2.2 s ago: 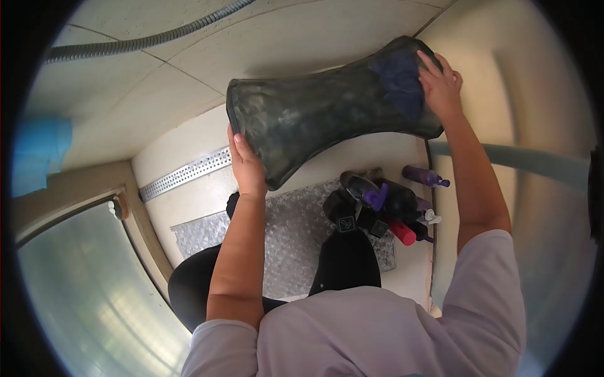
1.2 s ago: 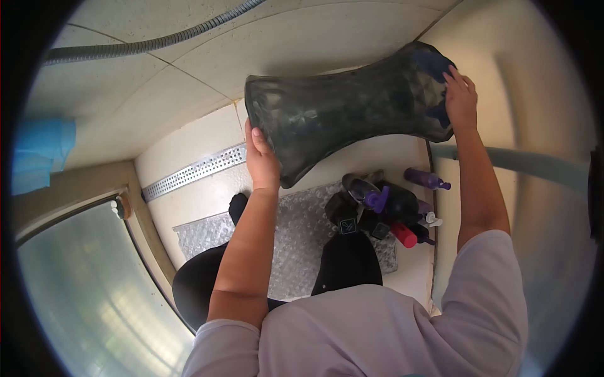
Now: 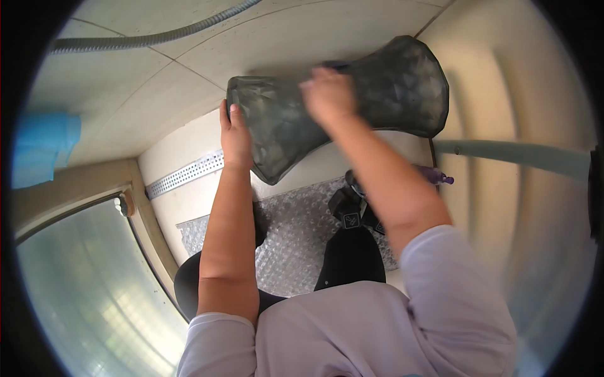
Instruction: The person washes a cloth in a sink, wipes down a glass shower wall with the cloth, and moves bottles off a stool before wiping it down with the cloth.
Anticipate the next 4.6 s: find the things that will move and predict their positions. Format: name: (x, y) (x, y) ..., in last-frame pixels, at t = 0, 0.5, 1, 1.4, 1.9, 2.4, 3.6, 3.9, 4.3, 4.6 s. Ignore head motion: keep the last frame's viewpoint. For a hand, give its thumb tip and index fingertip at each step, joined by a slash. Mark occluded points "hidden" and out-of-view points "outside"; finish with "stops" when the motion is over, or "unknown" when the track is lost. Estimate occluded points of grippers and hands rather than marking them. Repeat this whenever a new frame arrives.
dark translucent faceted stool: (351, 100) (337, 99) (330, 105) (337, 98) (356, 94) (366, 89) (337, 109) (330, 113) (343, 103) (317, 109)
dark blue cloth: (334, 66) (397, 65) (361, 72) (380, 73) (298, 104) (313, 101) (433, 89) (396, 71) (291, 121) (399, 84)
left hand: (233, 105)/(226, 102) (238, 100)/(230, 97) (237, 96)/(236, 95) (235, 95)/(231, 91) (236, 93)/(235, 88) (236, 94)/(235, 88) (268, 165)/(247, 156) (240, 139)/(225, 138) (221, 131)/(230, 125) (223, 124)/(227, 121)
right hand: (308, 85)/(316, 76) (410, 72)/(408, 62) (384, 56)/(362, 58) (373, 93)/(370, 78) (264, 145)/(257, 122) (268, 133)/(263, 120) (444, 82)/(451, 80) (401, 60)/(413, 49) (247, 162)/(245, 138) (415, 83)/(406, 62)

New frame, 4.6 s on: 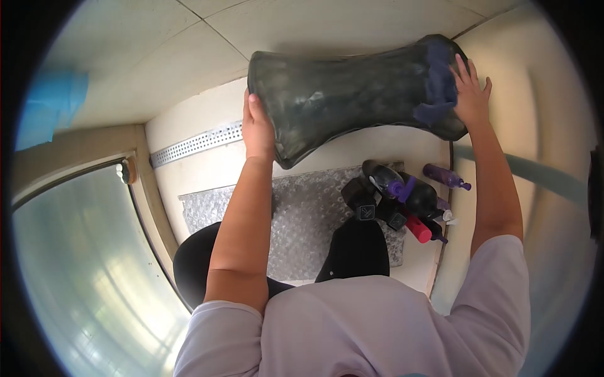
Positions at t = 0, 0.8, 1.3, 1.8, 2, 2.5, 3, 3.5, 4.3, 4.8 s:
dark translucent faceted stool: (354, 93) (360, 92) (342, 92) (357, 80) (363, 91) (377, 88) (378, 89) (374, 94) (376, 87) (371, 95)
dark blue cloth: (437, 85) (390, 92) (431, 76) (466, 100) (454, 101) (315, 102) (369, 108) (436, 96) (456, 100) (470, 102)
left hand: (250, 94)/(253, 92) (251, 89)/(254, 85) (253, 90)/(252, 85) (254, 90)/(251, 85) (255, 90)/(255, 84) (254, 92)/(254, 85) (255, 89)/(251, 83) (251, 93)/(248, 84) (268, 100)/(255, 97) (256, 107)/(254, 102)
right hand: (453, 87)/(447, 64) (429, 77)/(431, 73) (462, 73)/(438, 58) (502, 103)/(490, 85) (462, 83)/(460, 72) (328, 122)/(322, 108) (316, 112)/(319, 106) (458, 84)/(459, 74) (477, 88)/(474, 91) (496, 96)/(502, 104)

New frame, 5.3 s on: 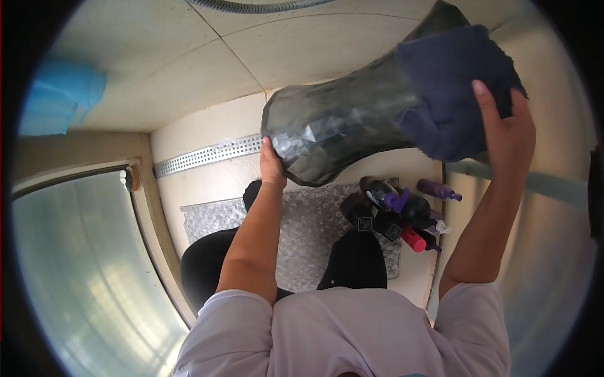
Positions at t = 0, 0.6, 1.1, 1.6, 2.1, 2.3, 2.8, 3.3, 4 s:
dark translucent faceted stool: (363, 118) (347, 103) (340, 99) (364, 82) (371, 94) stops
dark blue cloth: (453, 90) (240, 177) (238, 187) (276, 184) (343, 259) (359, 283) (532, 219) (418, 155) (536, 138)
left hand: (263, 139)/(276, 135) (265, 142)/(264, 148) (280, 149)/(279, 151) (299, 152)/(301, 152) (294, 253)/(307, 245) (336, 301)/(351, 284) (355, 122)/(357, 86) (314, 38)/(307, 12) (342, 37)/outside
right hand: (474, 81)/(500, 87) (264, 187)/(242, 133) (267, 190)/(245, 144) (316, 188)/(292, 163) (384, 260)/(393, 234) (406, 249)/(393, 237) (558, 228)/(560, 207) (375, 202)/(381, 166) (539, 137)/(525, 105)

